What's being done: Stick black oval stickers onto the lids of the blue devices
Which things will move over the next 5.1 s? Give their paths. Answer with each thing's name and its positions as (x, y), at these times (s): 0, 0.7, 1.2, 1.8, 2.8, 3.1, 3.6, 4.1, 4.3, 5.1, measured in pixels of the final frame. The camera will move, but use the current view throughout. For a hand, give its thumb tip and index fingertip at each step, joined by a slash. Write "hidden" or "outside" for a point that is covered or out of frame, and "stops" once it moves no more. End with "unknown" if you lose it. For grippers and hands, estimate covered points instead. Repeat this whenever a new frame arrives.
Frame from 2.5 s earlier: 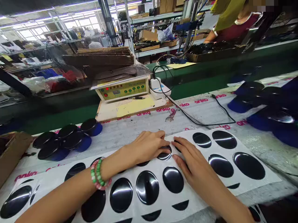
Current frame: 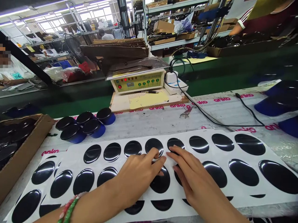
bunch of black sticker trim scraps: hidden (113, 148) (154, 137) (151, 151) (135, 146) (133, 153) (131, 167) (127, 185) (133, 182) (133, 181)
left hand: (153, 168)/(162, 162) (129, 142)/(122, 143) (155, 142)/(155, 142) (157, 144)/(156, 145) (141, 141)/(142, 142) (140, 144)/(141, 147) (141, 147)/(138, 147) (132, 165)/(145, 158) (141, 162)/(143, 162) (140, 168)/(147, 162)
right hand: (177, 166)/(166, 154) (176, 163)/(164, 152) (167, 157)/(158, 148) (166, 155)/(161, 145) (150, 161)/(146, 151) (150, 160)/(146, 149) (151, 160)/(146, 149) (152, 159)/(148, 148) (154, 159)/(150, 148) (154, 161)/(150, 149)

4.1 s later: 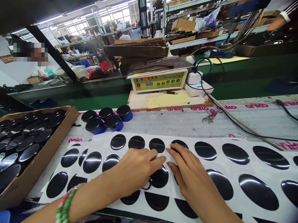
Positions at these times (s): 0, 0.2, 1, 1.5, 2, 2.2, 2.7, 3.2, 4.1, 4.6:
bunch of black sticker trim scraps: (147, 184) (152, 182) (153, 181) (147, 183) (134, 175) (126, 171) (139, 159) (102, 158) (137, 144) (137, 149)
black oval sticker: (160, 177) (160, 177) (160, 177) (160, 184) (163, 181) (145, 190) (150, 168) (156, 173) (162, 179) (162, 179)
left hand: (151, 164)/(166, 159) (160, 163)/(162, 163) (160, 168)/(166, 163) (163, 172)/(158, 174) (164, 182)/(159, 182) (140, 159)/(121, 166) (149, 144)/(135, 153) (111, 145)/(99, 161) (144, 143)/(144, 144) (141, 144)/(146, 145)
right hand: (172, 161)/(167, 150) (174, 162)/(169, 150) (175, 164)/(170, 151) (174, 166)/(169, 153) (169, 170)/(168, 153) (168, 171)/(169, 152) (180, 182)/(177, 169) unknown

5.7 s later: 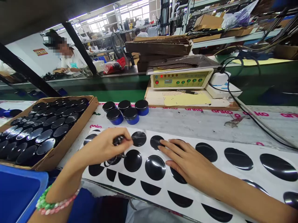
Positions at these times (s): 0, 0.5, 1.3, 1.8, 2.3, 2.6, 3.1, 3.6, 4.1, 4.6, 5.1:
bunch of black sticker trim scraps: (116, 147) (134, 150) (134, 158) (128, 164) (128, 166) (133, 172) (129, 134) (133, 134) (131, 138) (84, 151) (125, 170)
white sheet of black oval stickers: (201, 176) (201, 176) (201, 176) (201, 176) (201, 176) (201, 176) (201, 176) (201, 176) (201, 176) (176, 162) (167, 167)
left hand: (130, 143)/(126, 147) (138, 152)/(144, 137) (137, 151)/(129, 150) (130, 138)/(131, 147) (135, 144)/(139, 148) (143, 162)/(133, 172) (133, 132)/(135, 135) (136, 135)/(135, 136) (135, 134)/(135, 136) (83, 135)/(93, 146) (130, 155)/(136, 151)
right hand: (167, 160)/(158, 148) (157, 165)/(153, 156) (153, 160)/(152, 166) (153, 162)/(152, 165) (213, 142)/(214, 148) (148, 161)/(146, 171) (151, 146)/(143, 145) (149, 149)/(145, 144) (149, 149)/(145, 145) (148, 148)/(145, 143) (149, 152)/(142, 143)

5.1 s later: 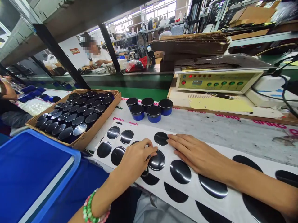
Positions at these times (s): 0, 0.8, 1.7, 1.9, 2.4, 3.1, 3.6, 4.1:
bunch of black sticker trim scraps: (146, 166) (142, 168) (130, 150) (130, 150) (128, 153) (129, 156) (110, 164) (108, 196)
left hand: (152, 152)/(158, 149) (149, 159)/(149, 164) (138, 143)/(139, 144) (138, 145)/(136, 146) (137, 148)/(137, 145) (137, 151)/(137, 152) (123, 156)/(113, 166) (111, 185)/(90, 153)
right hand: (175, 154)/(166, 143) (171, 162)/(161, 151) (153, 171)/(146, 155) (155, 173)/(147, 156) (154, 172)/(147, 157) (154, 173)/(147, 156) (151, 178)/(141, 160) (124, 218)/(122, 151)

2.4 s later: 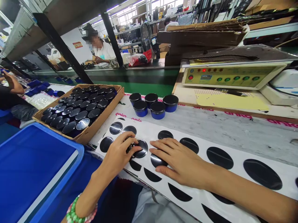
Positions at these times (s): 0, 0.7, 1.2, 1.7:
bunch of black sticker trim scraps: (130, 149) (132, 151) (112, 159) (110, 193)
left hand: (140, 144)/(140, 141) (140, 147)/(139, 148) (125, 151)/(116, 161) (113, 182)/(91, 148)
right hand: (157, 169)/(150, 153) (157, 169)/(150, 152) (154, 175)/(144, 156) (127, 219)/(126, 147)

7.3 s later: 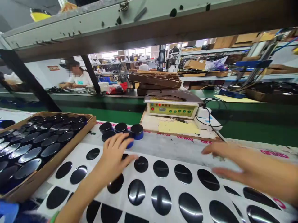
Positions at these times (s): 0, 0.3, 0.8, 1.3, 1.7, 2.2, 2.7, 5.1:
blue device with black lid: (137, 131) (143, 129) (140, 183) (156, 200) (159, 201) (157, 199) (156, 199) (126, 117)
blue device with black lid: (127, 141) (127, 141) (127, 141) (127, 141) (127, 141) (127, 141) (127, 141) outside
black oval sticker: (161, 199) (161, 199) (160, 206) (168, 205) (156, 196) (152, 193) (151, 193) (126, 115)
left hand: (135, 153)/(134, 140) (147, 137)/(144, 123) (147, 187)/(137, 163) outside/(146, 166) outside/(147, 168) outside/(149, 168) outside/(151, 170) outside/(176, 193)
right hand: (212, 163)/(206, 154) (167, 219)/(162, 196) (167, 202)/(170, 202) (174, 195)/(181, 209) (168, 191)/(174, 206) (164, 190)/(170, 205) (163, 190)/(171, 208) (231, 217)/outside

